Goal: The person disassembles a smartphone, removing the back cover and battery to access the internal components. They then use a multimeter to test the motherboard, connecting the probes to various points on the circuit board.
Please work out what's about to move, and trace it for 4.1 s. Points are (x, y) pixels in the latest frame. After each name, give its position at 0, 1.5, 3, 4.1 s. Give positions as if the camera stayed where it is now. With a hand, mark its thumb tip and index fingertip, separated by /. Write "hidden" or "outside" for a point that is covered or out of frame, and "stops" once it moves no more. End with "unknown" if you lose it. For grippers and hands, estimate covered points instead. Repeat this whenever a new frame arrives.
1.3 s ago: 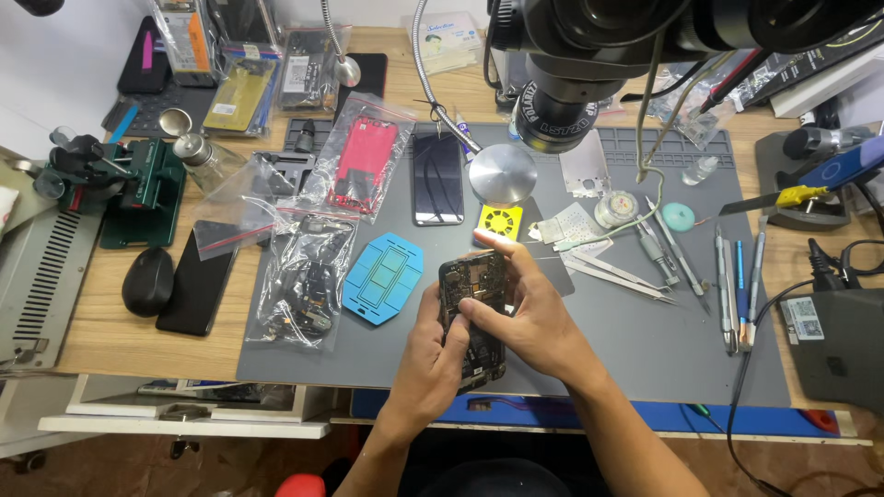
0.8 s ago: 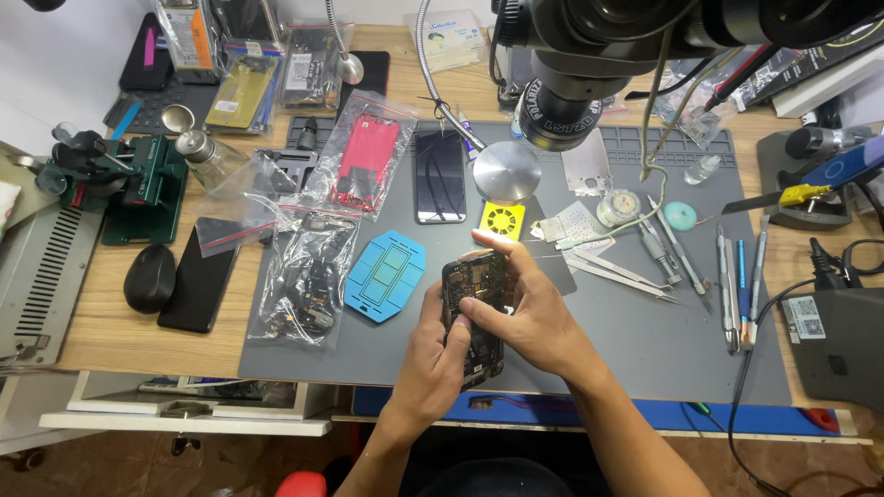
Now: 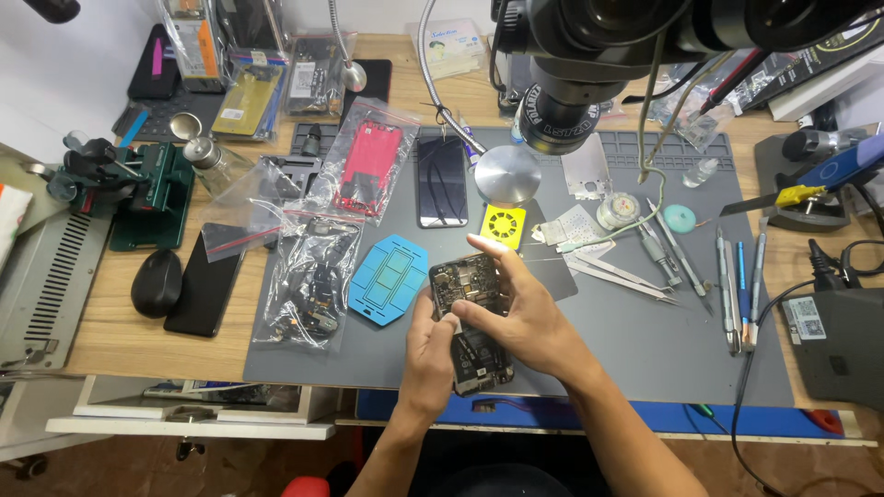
opened black smartphone: (471, 322) (473, 311) (438, 283) (434, 277)
white charging cable: (658, 207) (658, 207) (655, 205) (687, 240)
left hand: (450, 312)/(461, 274) (457, 292)/(460, 272) (452, 284)/(447, 244) (452, 274)/(418, 229)
right hand: (458, 304)/(466, 240) (490, 328)/(495, 280) (585, 248)/(573, 233) (536, 303)/(534, 296)

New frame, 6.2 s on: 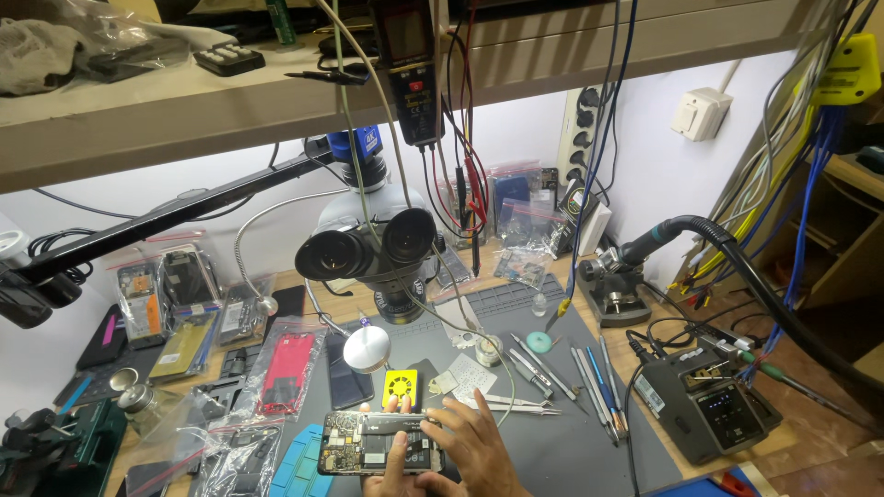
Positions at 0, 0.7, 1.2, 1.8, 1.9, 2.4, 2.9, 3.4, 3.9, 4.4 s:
opened black smartphone: (381, 443) (385, 436) (390, 435) (391, 433) (394, 430) (394, 431) (396, 425) stops
white charging cable: (507, 370) (512, 364) (515, 365) (508, 366) (508, 366) (503, 363) (480, 357) stops
left hand: (403, 442)/(367, 407) (399, 452)/(373, 411) (392, 448)/(366, 412) (385, 450)/(369, 411) (379, 448)/(369, 412) (359, 439)/(358, 412) (355, 440)/(363, 417) (355, 442)/(361, 414) (353, 443)/(360, 420) (354, 445)/(359, 426)
right hand: (421, 479)/(424, 426) (434, 458)/(431, 440) (440, 452)/(437, 437) (447, 446)/(440, 431) (448, 441)/(442, 428) (451, 433)/(442, 421) (454, 415)/(444, 409) (452, 409)/(446, 413) (450, 407)/(440, 412) (429, 423)/(433, 413)

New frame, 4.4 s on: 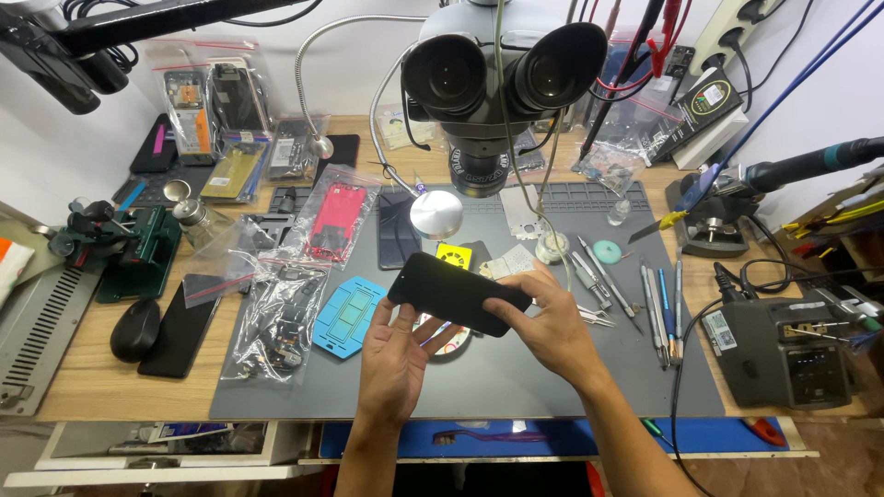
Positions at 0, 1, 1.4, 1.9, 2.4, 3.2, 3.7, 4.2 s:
opened black smartphone: (457, 295) (456, 294) (453, 298) (453, 299) (449, 302) (452, 300) (447, 322) (451, 326)
white charging cable: (559, 246) (544, 245) (544, 245) (541, 244) (548, 261) (547, 251) (593, 247) (596, 245)
left hand: (408, 305)/(415, 288) (412, 306)/(411, 285) (414, 308)/(409, 286) (416, 310)/(411, 290) (413, 312)/(403, 292) (425, 309)/(408, 276) (399, 312)/(430, 297) (432, 330)/(433, 306)
right hand: (489, 303)/(492, 293) (486, 301)/(485, 291) (480, 305)/(481, 300) (475, 302)/(479, 303) (475, 304)/(480, 305) (481, 305)/(484, 303) (482, 328)/(474, 322) (475, 350)/(479, 326)

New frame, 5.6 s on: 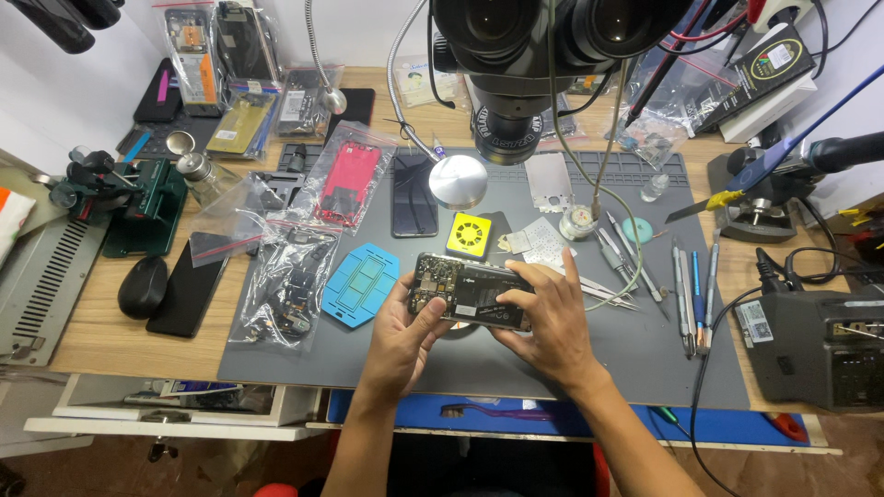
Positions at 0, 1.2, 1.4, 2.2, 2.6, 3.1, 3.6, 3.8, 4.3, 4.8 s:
opened black smartphone: (470, 291) (471, 296) (468, 302) (458, 305) (462, 302) (458, 312) (455, 314) (456, 314) (456, 315) (466, 301)
white charging cable: (633, 221) (624, 230) (625, 226) (634, 254) (627, 238) (619, 224) stops
left hand: (440, 300)/(435, 269) (430, 303)/(429, 274) (441, 303)/(424, 276) (437, 293)/(426, 288) (435, 295)/(437, 292) (430, 292)/(439, 291) (427, 284)/(437, 298) (426, 284)/(439, 299) (426, 285)/(439, 297) (449, 310)/(438, 275)
right hand: (488, 318)/(499, 297) (488, 324)/(497, 297) (488, 326)/(494, 301) (489, 333)/(500, 306) (488, 324)/(494, 304) (481, 325)/(481, 307) (481, 327)/(479, 309) (480, 327)/(480, 308) (480, 327)/(480, 310) (487, 329)/(494, 302)

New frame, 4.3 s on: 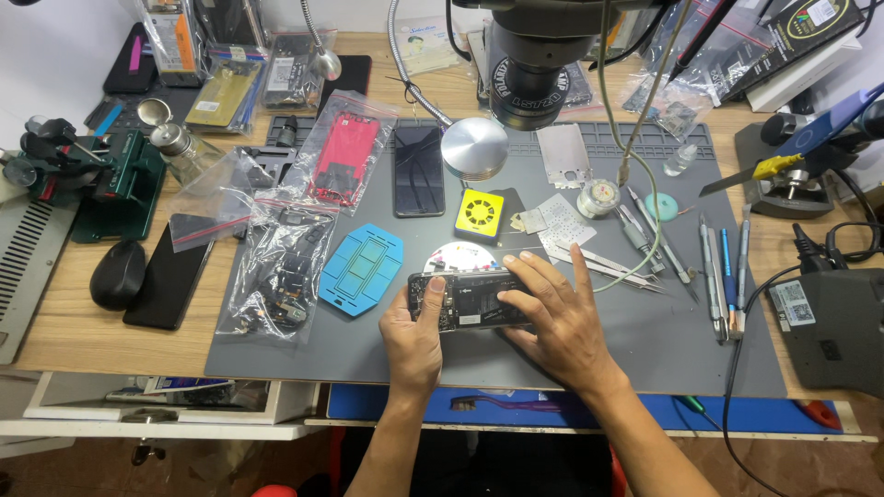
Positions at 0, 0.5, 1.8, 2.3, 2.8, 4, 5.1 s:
opened black smartphone: (470, 301) (480, 286) (479, 272) (488, 270) (486, 268) (502, 268) (500, 268)
white charging cable: (656, 197) (657, 198) (651, 217) (665, 222) (668, 224) (685, 223) (685, 223)
left hand: (437, 268)/(450, 281) (462, 296)/(448, 258) (445, 298)/(414, 258) (445, 292)/(436, 256) (437, 295)/(440, 261) (474, 297)/(469, 283) (470, 292)/(466, 287)
right hand: (494, 314)/(496, 296) (502, 316)/(511, 286) (488, 310)/(512, 284) (495, 303)/(520, 283) (495, 304)/(521, 286) (510, 297)/(546, 287) (509, 298)/(542, 285)

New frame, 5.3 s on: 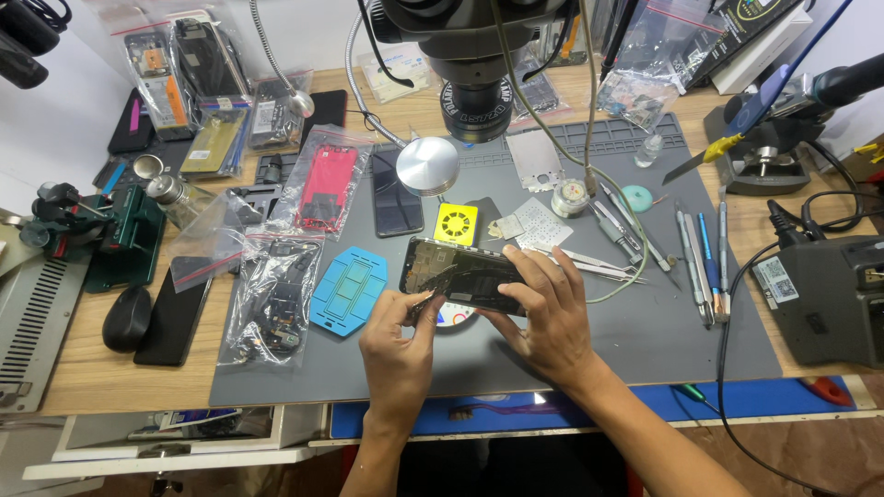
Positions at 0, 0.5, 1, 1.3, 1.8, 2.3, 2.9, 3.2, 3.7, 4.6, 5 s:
white charging cable: (634, 214) (631, 215) (630, 216) (637, 227) (640, 234) (621, 221) (614, 210) stops
left hand: (438, 302)/(437, 296) (437, 304)/(433, 289) (426, 298)/(433, 301) (425, 293)/(427, 290) (432, 285)/(433, 290) (426, 284)/(431, 311) (418, 281)/(431, 315) (426, 284)/(438, 293) (430, 285)/(439, 293) (418, 285)/(439, 298) (415, 284)/(436, 307)

